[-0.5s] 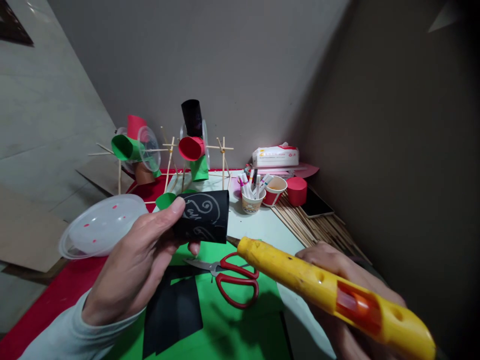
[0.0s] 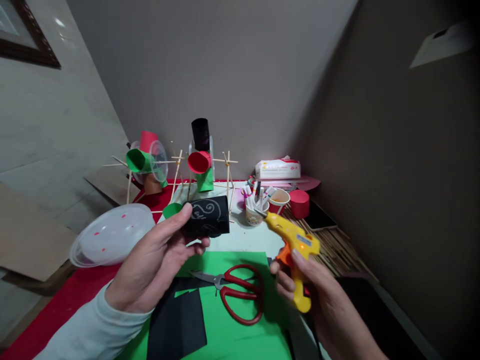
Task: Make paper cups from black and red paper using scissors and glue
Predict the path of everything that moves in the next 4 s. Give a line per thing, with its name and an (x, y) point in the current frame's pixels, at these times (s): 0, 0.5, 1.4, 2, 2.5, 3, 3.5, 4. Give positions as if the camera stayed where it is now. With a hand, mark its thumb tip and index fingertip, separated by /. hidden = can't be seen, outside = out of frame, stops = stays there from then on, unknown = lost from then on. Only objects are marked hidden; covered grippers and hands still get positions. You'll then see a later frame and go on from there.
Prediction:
yellow hot glue gun: (296, 248) (277, 255) (268, 270) stops
black paper tube with swirl drawing: (209, 217) (179, 194) (217, 227) (228, 236) (231, 239) (227, 239) (226, 240) (217, 221)
left hand: (197, 204)/(211, 204) (160, 184)/(173, 181) (214, 234)/(209, 238) (224, 238)/(228, 245) (233, 246)/(233, 249) (240, 251)/(243, 238) (237, 248)/(237, 245) (214, 227)/(211, 232)
right hand: (291, 251)/(277, 267) (267, 257)/(259, 284) (271, 258)/(283, 274) (245, 248)/(258, 222) (250, 250)/(264, 226) (239, 260)/(252, 231) (253, 242)/(264, 225) (267, 232)/(269, 230)

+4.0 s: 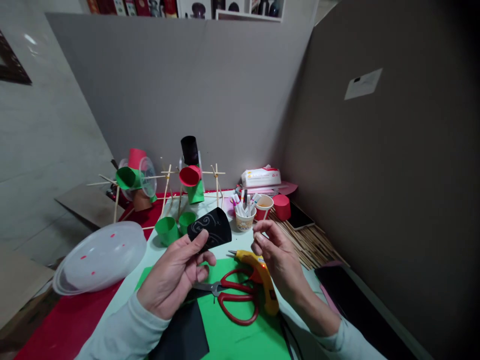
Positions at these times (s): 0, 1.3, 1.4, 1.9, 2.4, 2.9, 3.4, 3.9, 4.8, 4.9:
black paper tube with swirl drawing: (211, 229) (236, 257) (236, 258) (243, 244) (267, 235) stops
left hand: (209, 235)/(206, 239) (219, 246)/(241, 254) (219, 246)/(238, 254) (217, 247)/(229, 250) (214, 257)/(215, 257) (215, 260)/(210, 253) (218, 260)/(216, 262) (179, 282)/(176, 318) outside/(297, 351) outside
right hand: (256, 233)/(257, 232) (223, 277)/(239, 223) (225, 279)/(240, 226) (251, 251)/(256, 254) (260, 242)/(258, 229) (311, 215)/(304, 214) (305, 216)/(298, 214) (264, 247)/(260, 241) (228, 286)/(227, 278) (225, 293)/(222, 281)

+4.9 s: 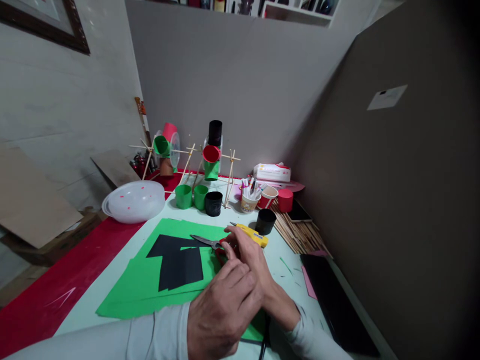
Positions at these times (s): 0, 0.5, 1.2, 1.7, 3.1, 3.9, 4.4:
black paper tube with swirl drawing: (265, 221) (265, 221) (265, 221) (265, 216) (224, 285) (221, 293) (222, 294)
small black paper square: (184, 268) (184, 268) (186, 269) (178, 267) (216, 308) stops
left hand: (251, 304)/(267, 295) (203, 245)/(212, 247) (191, 257)/(192, 247) (189, 248)/(182, 246) (202, 280)/(212, 256) (204, 301)/(210, 305) (203, 299)/(213, 306)
right hand: (223, 243)/(222, 234) (265, 212)/(267, 214) (265, 223)/(262, 223) (267, 219)/(265, 219) (235, 291)/(236, 298) (231, 318)/(228, 330) (224, 329)/(215, 274)

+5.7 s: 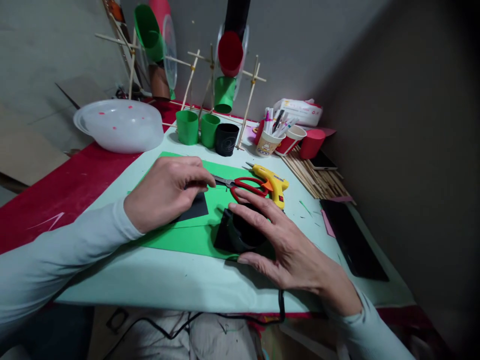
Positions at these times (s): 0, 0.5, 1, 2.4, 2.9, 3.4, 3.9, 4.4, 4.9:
black paper tube with swirl drawing: (244, 229) (251, 226) (251, 226) (251, 226) (251, 226) (251, 226) (251, 226) (251, 226) (248, 210)
left hand: (204, 182)/(214, 187) (209, 193)/(216, 201) (216, 197)/(216, 203) (223, 201)/(220, 211) (211, 221)/(223, 208) (207, 254)/(219, 209) (208, 233)/(216, 198) (223, 212)/(230, 177) (223, 223)/(242, 227)
right hand: (236, 261)/(228, 207) (293, 225)/(299, 165) (356, 175)/(354, 169) (278, 193)/(281, 189) (273, 190)/(270, 187) (263, 246)/(262, 213) (248, 249)/(253, 200) (277, 209)/(277, 185) (287, 203)/(276, 202)

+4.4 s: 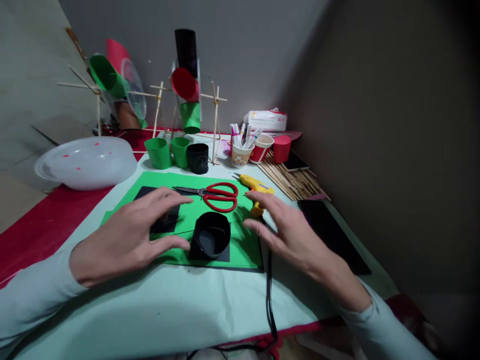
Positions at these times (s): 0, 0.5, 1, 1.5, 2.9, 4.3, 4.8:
black paper tube with swirl drawing: (211, 235) (209, 232) (202, 237) (217, 242) (217, 253) (211, 253) (209, 252)
small black paper square: (209, 247) (209, 247) (217, 250) (219, 256) (215, 259) stops
left hand: (189, 238)/(195, 201) (190, 250)/(209, 251) (176, 250)/(190, 253) (200, 263)/(221, 264) (196, 229)/(204, 213) (213, 268)/(219, 254) (208, 268)/(213, 249)
right hand: (247, 223)/(246, 198) (256, 215)/(247, 215) (232, 292)/(222, 257) (237, 297)/(224, 261) (213, 283)/(213, 252) (227, 287)/(230, 216) (273, 241)/(270, 216)

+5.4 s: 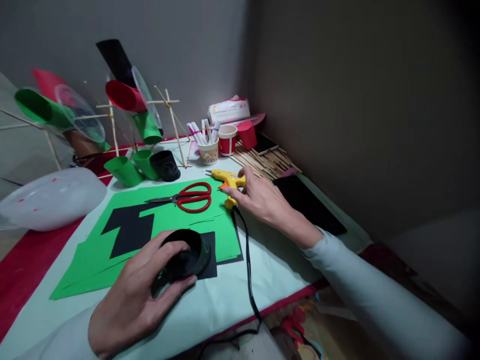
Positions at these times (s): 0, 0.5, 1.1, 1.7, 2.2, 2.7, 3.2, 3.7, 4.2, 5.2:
yellow hot glue gun: (230, 182) (229, 178) (264, 179) (270, 218) (253, 227) (245, 228) (239, 228) (235, 227) (235, 229) (244, 231)
left hand: (189, 274)/(188, 252) (189, 270)/(188, 249) (186, 270)/(187, 249) (185, 271)/(186, 251) (184, 273)/(184, 252) (186, 272)/(185, 251) (179, 271)/(183, 250) (177, 274)/(181, 251) (178, 273)/(181, 251) (180, 269)/(184, 250)
right hand: (226, 189)/(238, 180) (234, 189)/(244, 174) (265, 207)/(260, 204) (273, 243)/(266, 226) (262, 248)/(249, 233) (253, 241)/(247, 242) (251, 243)/(248, 246) (250, 246)/(245, 245) (250, 248)/(246, 247) (258, 252)/(254, 250)

